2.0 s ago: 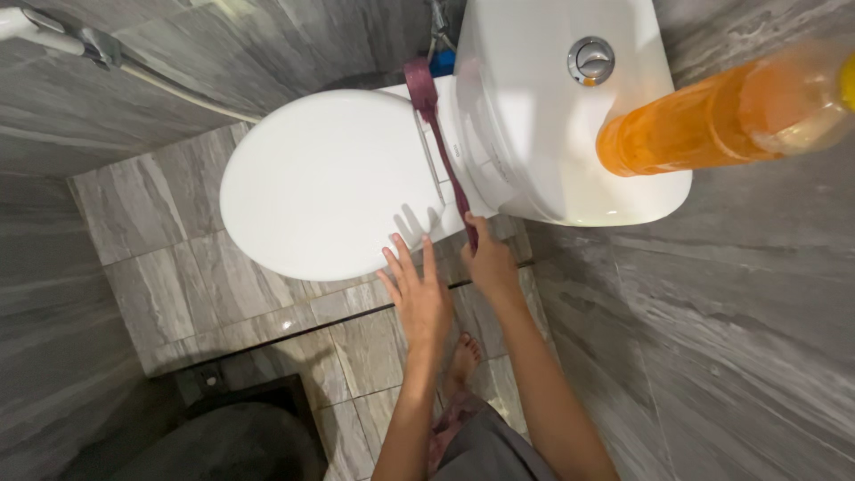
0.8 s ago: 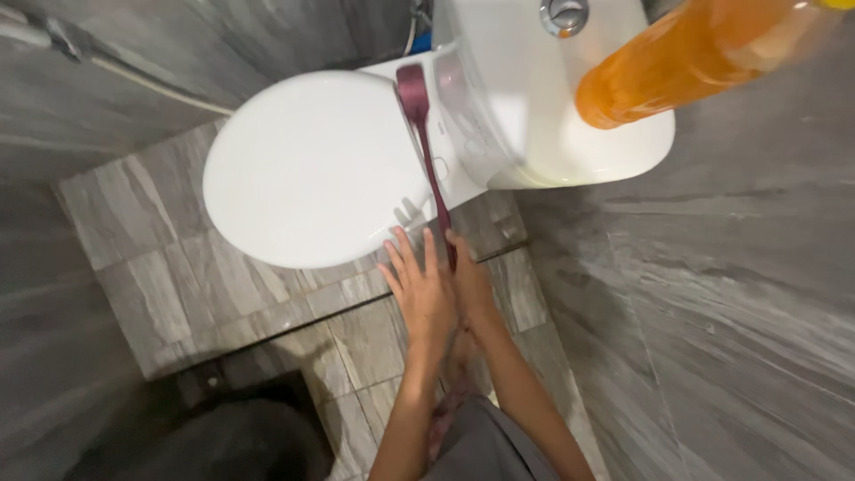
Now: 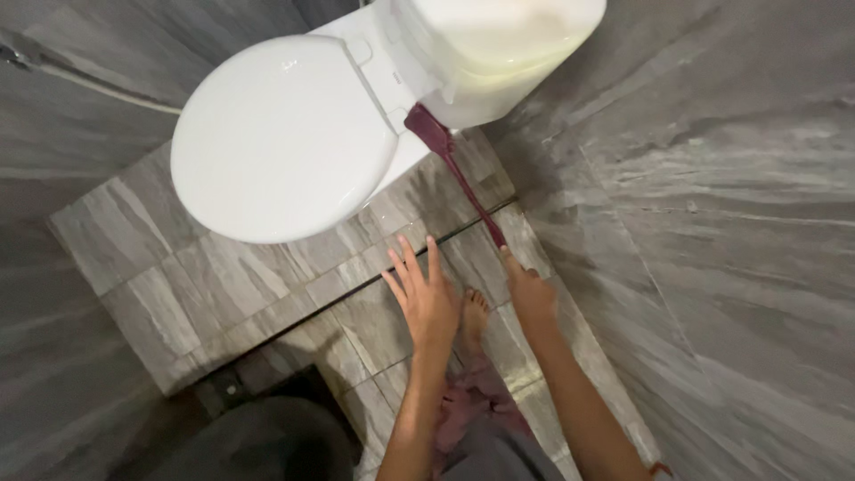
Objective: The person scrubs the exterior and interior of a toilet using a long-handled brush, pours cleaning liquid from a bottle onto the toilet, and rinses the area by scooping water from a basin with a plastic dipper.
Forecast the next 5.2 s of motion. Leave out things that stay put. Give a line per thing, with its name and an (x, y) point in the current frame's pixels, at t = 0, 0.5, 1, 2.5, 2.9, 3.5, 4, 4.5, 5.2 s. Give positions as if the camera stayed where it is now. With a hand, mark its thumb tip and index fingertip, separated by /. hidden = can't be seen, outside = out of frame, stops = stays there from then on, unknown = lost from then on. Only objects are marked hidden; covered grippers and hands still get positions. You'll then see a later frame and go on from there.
maroon long-handled brush: (458, 174) (480, 184) (489, 179) (406, 222) (334, 264) (243, 270) (194, 215) (172, 151) (253, 220)
left hand: (441, 276)/(428, 235) (461, 294)/(455, 250) (481, 295)/(479, 252) (400, 323)/(376, 294) (358, 344)/(332, 315) (326, 339)/(293, 309) (298, 278)/(260, 264) (275, 262)/(233, 254) (307, 286)/(267, 271)
right hand: (512, 273)/(505, 244) (533, 270)/(522, 245) (547, 255)/(531, 228) (397, 300)/(411, 272) (387, 365)/(394, 336) (353, 331)/(345, 302) (323, 274)/(308, 245) (288, 217)/(276, 188) (358, 284)/(352, 252)

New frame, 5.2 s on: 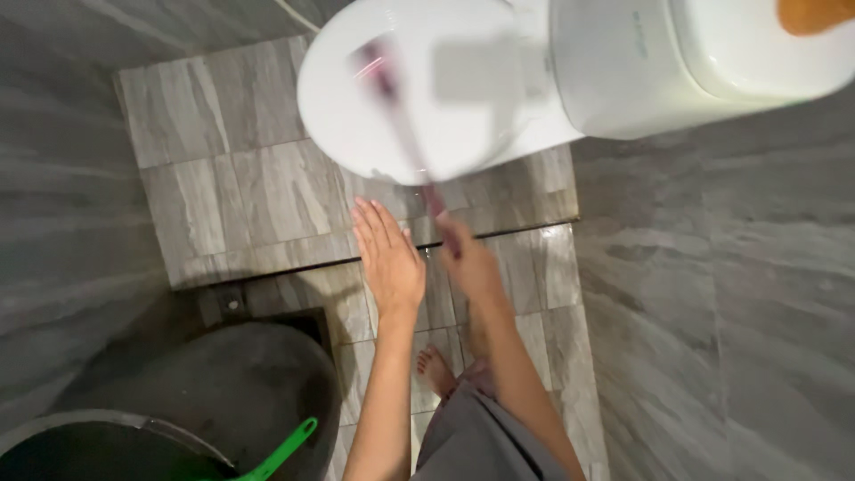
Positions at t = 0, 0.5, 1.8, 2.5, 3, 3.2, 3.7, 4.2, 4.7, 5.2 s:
maroon long-handled brush: (412, 147) (439, 222) (601, 383) (605, 379) (602, 375) (610, 392) stops
green plastic dipper: (265, 468) (265, 468) (265, 468) (265, 468) (265, 468) (265, 468) (265, 468) (265, 468) (265, 468) outside
left hand: (406, 230)/(373, 201) (462, 287)/(435, 255) (595, 395)/(593, 366) (591, 395)/(588, 364) (579, 395)/(581, 365) (584, 396)/(586, 368) (542, 475)/(522, 446) outside outside outside
right hand: (443, 246)/(450, 214) (486, 315)/(491, 281) (620, 394)/(620, 390) (623, 397)/(623, 392) (619, 387)/(618, 371) (622, 392)/(618, 372) (576, 430)/(578, 404) outside (361, 466)/(359, 438) outside

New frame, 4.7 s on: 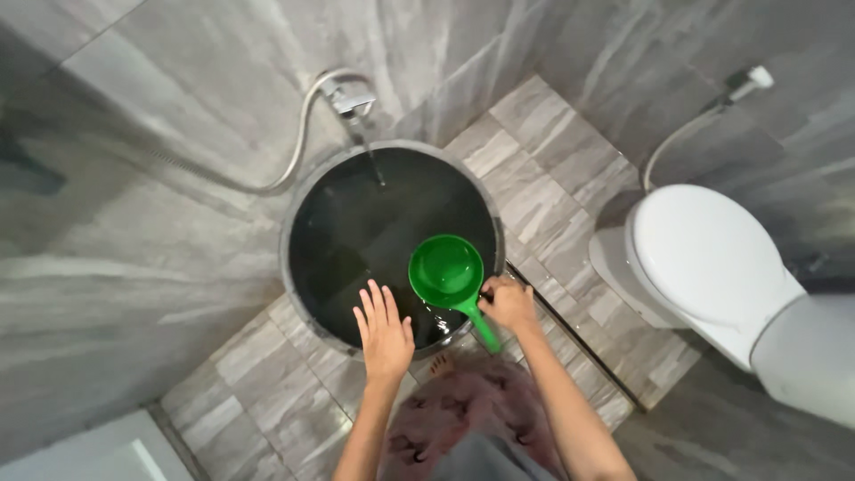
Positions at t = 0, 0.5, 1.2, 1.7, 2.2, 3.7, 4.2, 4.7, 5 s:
green plastic dipper: (448, 277) (390, 243) (357, 182) (371, 222) (407, 214) (718, 341) (719, 335) (729, 289) (719, 253)
left hand: (408, 317)/(383, 288) (394, 327)/(380, 304) (322, 321)/(310, 301) (342, 314)/(327, 291) (393, 289)/(368, 259) (653, 337)/(678, 301) (651, 324)/(669, 292) (627, 308)/(641, 274) (624, 300)/(628, 267)
right hand: (480, 302)/(488, 291) (391, 292)/(388, 297) (366, 230)/(375, 232) (392, 262)/(405, 254) (433, 254)/(433, 270) (669, 358)/(659, 360) (657, 352)/(649, 354) (654, 314)/(653, 317) (641, 298)/(654, 295)

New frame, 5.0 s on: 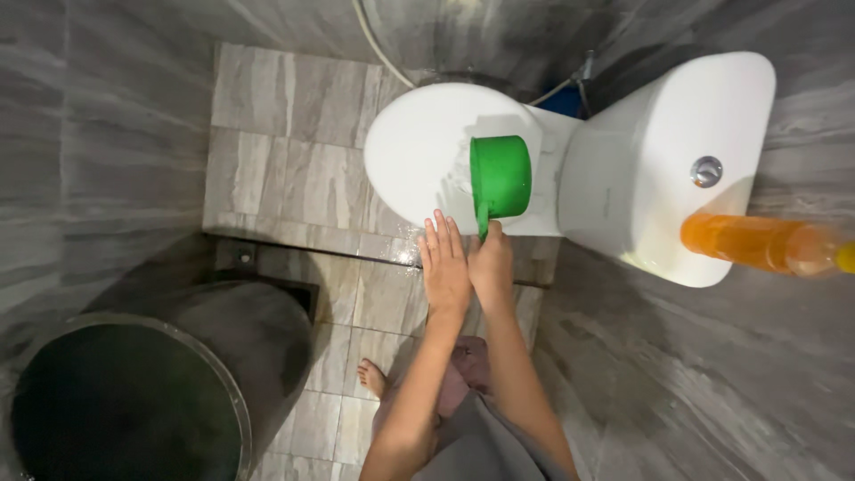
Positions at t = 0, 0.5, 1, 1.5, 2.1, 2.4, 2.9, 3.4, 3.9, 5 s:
green plastic dipper: (498, 179) (314, 240) (171, 399) outside outside outside (257, 392) (225, 367) (196, 412) (542, 243)
chrome faucet lever: outside outside outside outside (41, 385) (66, 366) (68, 301) stops
left hand: (460, 251)/(446, 217) (358, 291)/(313, 276) (251, 399)/(205, 408) (174, 397)/(117, 397) (156, 378)/(98, 389) (157, 382)/(106, 388) (186, 436)/(131, 436) (222, 464)/(177, 466) (258, 442)/(212, 440) (447, 309)/(429, 265)
right hand: (476, 238)/(487, 225) (359, 290)/(361, 267) (257, 390)/(266, 368) (111, 374)/(73, 346) (128, 363)/(101, 356) (135, 365)/(103, 355) (280, 365)/(298, 339) (289, 360)/(284, 349) (258, 389)/(272, 384) (524, 266)/(530, 257)

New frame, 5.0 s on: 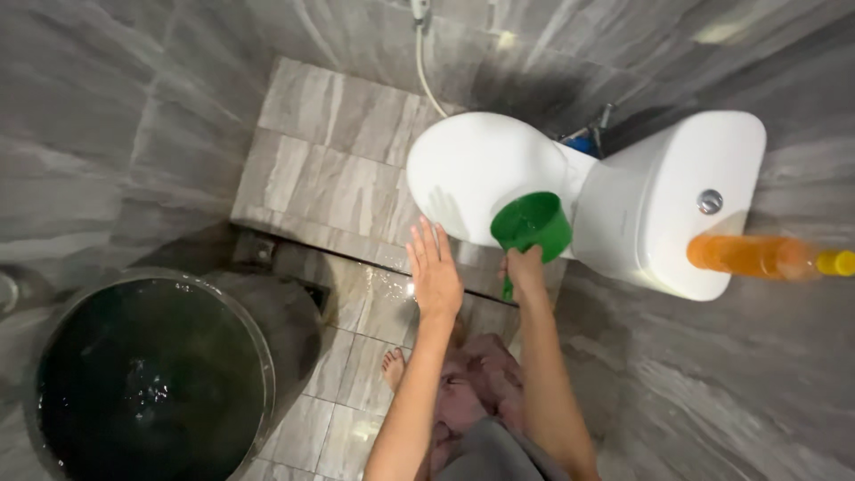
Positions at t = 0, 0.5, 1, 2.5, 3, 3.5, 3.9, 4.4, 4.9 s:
green plastic dipper: (530, 228) (526, 208) (219, 326) hidden hidden hidden hidden hidden hidden
white toilet lid: (484, 178) (484, 178) (484, 178) (484, 178) (495, 158) (502, 152) (527, 146) (599, 143) (666, 187)
left hand: (443, 268)/(435, 225) (423, 282)/(415, 237) (263, 343)/(218, 312) (424, 195)/(409, 167) (413, 184)/(402, 159) (422, 172)/(417, 151) (466, 159)/(464, 129) (569, 183)/(585, 144) (624, 206)/(646, 168)
right hand: (511, 250)/(517, 246) (504, 270)/(513, 243) (293, 350)/(292, 320) (433, 198)/(428, 185) (420, 191)/(419, 186) (429, 184)/(430, 181) (466, 181)/(465, 169) (562, 192)/(564, 177) (670, 218)/(689, 186)

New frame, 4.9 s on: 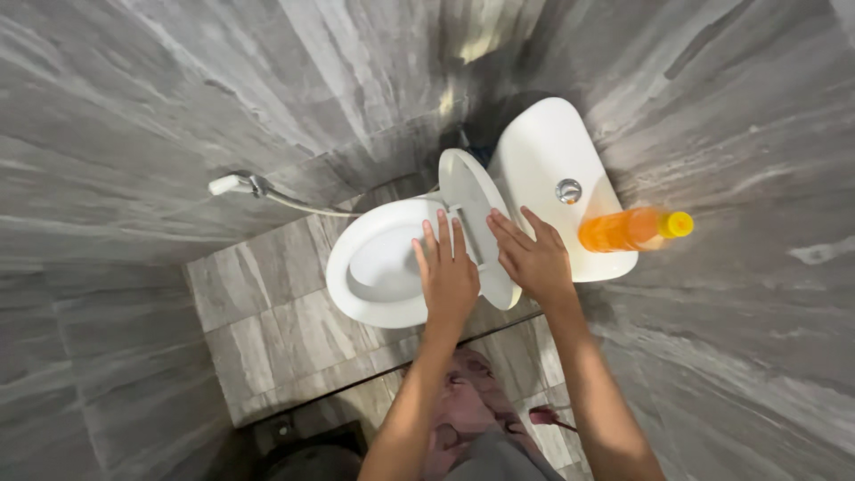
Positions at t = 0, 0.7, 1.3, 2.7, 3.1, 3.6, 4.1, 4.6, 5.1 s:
bottle of orange cleaner with yellow cap: (632, 230) (632, 230) (632, 230) (531, 283) (450, 307) (406, 295) (400, 337) (484, 364) (494, 363)
left hand: (465, 257)/(454, 220) (473, 304)/(454, 263) (530, 343)/(512, 301) (422, 327)/(404, 286) (401, 319)/(388, 285) (360, 326)/(343, 298) (343, 350)/(320, 329) (408, 366)/(391, 338) (439, 369)/(424, 339)
right hand: (503, 247)/(491, 218) (504, 277)/(502, 245) (531, 320)/(531, 297) (502, 303)/(534, 262) (433, 312)/(461, 293) (392, 304)/(413, 281) (392, 353)/(411, 327) (464, 370)/(493, 346) (478, 366)/(512, 354)

